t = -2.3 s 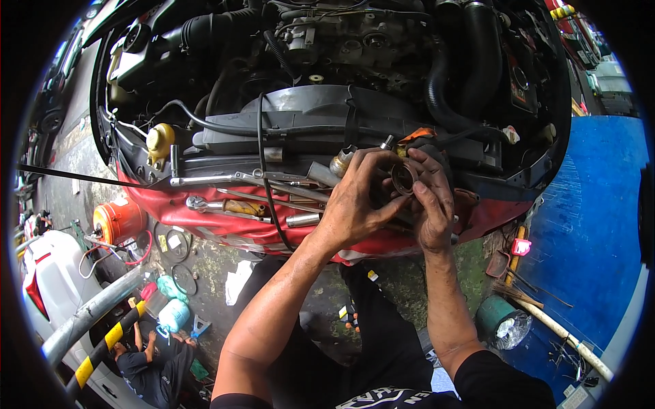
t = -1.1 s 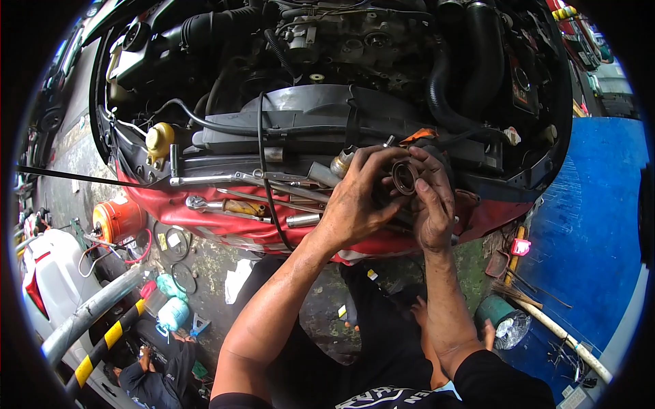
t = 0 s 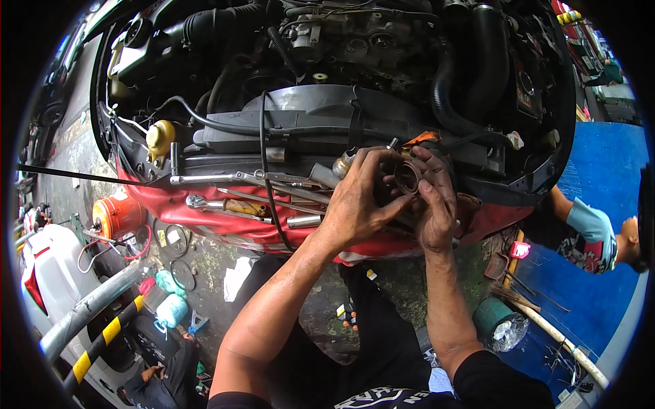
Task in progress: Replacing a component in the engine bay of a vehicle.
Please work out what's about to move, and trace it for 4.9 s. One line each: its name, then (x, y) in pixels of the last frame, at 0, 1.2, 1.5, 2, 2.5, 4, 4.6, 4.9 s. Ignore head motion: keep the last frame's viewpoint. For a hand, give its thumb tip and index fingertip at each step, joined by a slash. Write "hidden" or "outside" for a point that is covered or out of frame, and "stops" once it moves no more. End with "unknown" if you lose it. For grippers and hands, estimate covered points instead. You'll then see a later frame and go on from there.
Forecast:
round brown seal ring: (406, 178) (382, 43) (381, 44) (381, 43) (381, 44) (384, 48) (379, 48) (378, 45)
left hand: (406, 199)/(395, 155) (379, 46)/(370, 37) (373, 38)/(359, 32) (373, 46)/(361, 42) (359, 52)/(357, 53) (358, 48)/(356, 46) (360, 46)/(351, 47) (368, 43)/(353, 46)
right hand: (426, 183)/(418, 149) (390, 44)/(390, 47) (391, 43)/(398, 40) (389, 48)/(392, 44) (394, 51)/(389, 47) (397, 57)/(394, 57) (395, 56)/(392, 54) (386, 49)/(386, 51)

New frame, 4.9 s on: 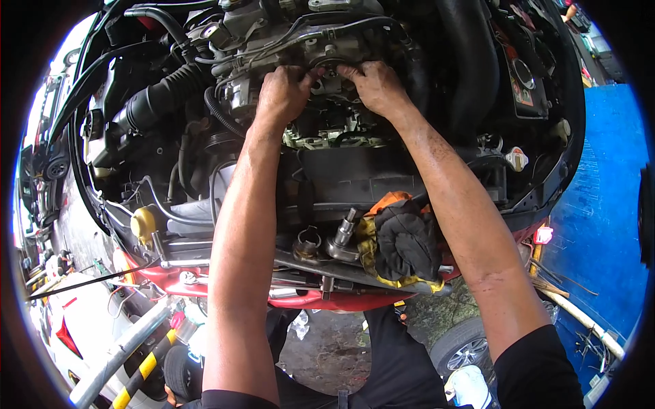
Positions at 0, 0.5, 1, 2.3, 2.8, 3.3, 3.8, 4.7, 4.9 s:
round brown seal ring: (329, 73) (330, 74) (335, 77) (328, 75) (334, 77) (337, 77) (300, 103) hidden hidden
dirty yellow and black rag: (402, 242) (402, 242) (402, 242) (402, 242) (402, 242) (402, 242) (398, 226) (342, 70) (331, 72)
left hand: (319, 71)/(306, 77) (314, 76)/(305, 86) (322, 81)/(316, 79) (316, 78)/(306, 78) (317, 85)/(310, 85) (324, 79)/(307, 81) (260, 304)/(249, 278) (197, 169)/(186, 154) (204, 169)/(193, 151)
right hand: (343, 71)/(346, 72) (337, 70)/(351, 76) (354, 75)/(357, 79) (345, 72)/(351, 75) (361, 82)/(360, 86) (359, 77)/(362, 79) (402, 243)/(399, 216) (345, 66)/(332, 69) (345, 65)/(339, 61)

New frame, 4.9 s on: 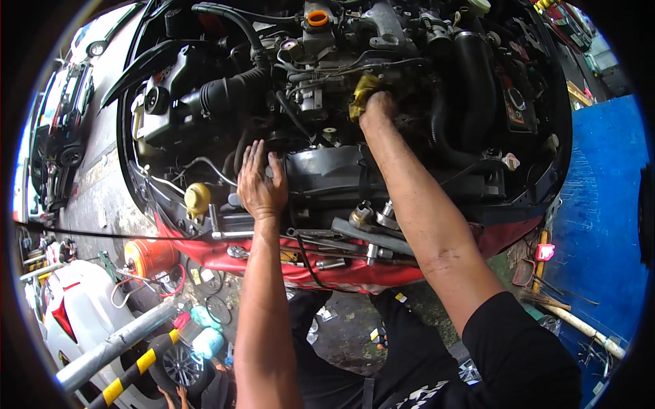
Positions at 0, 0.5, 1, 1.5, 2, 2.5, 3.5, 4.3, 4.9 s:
dirty yellow and black rag: (369, 95) (383, 96) (356, 97) (375, 98) (335, 97) (358, 99) (423, 313) (416, 205) (419, 210)
left hand: (270, 155)/(259, 140) (290, 150)/(281, 133) (265, 159)/(255, 143) (268, 159)/(259, 144) (261, 162)/(253, 147) (268, 160)/(261, 145) (360, 284)/(342, 258) (274, 211)/(263, 196) (261, 176)/(253, 170)
right hand: (381, 90)/(376, 87) (401, 82)/(404, 83) (380, 91)/(388, 102) (392, 91)/(383, 82) (357, 98)/(353, 100) (377, 97)/(369, 84) (423, 318)/(421, 294) (432, 216)/(442, 189) (531, 180)/(544, 183)

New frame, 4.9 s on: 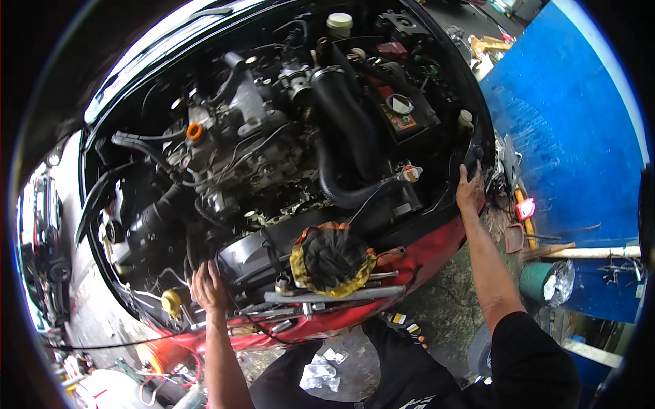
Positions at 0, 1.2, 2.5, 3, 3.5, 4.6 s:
left hand: (213, 267)/(206, 263) (379, 77)/(388, 63) (368, 54)/(372, 50) (368, 50)/(374, 49) (385, 59)/(381, 54) (358, 261)/(352, 243)
right hand: (464, 165)/(480, 159) (459, 179)/(473, 175) (461, 180)/(475, 176) (461, 181)/(475, 176) (462, 181)/(476, 177) (473, 156)/(485, 158)

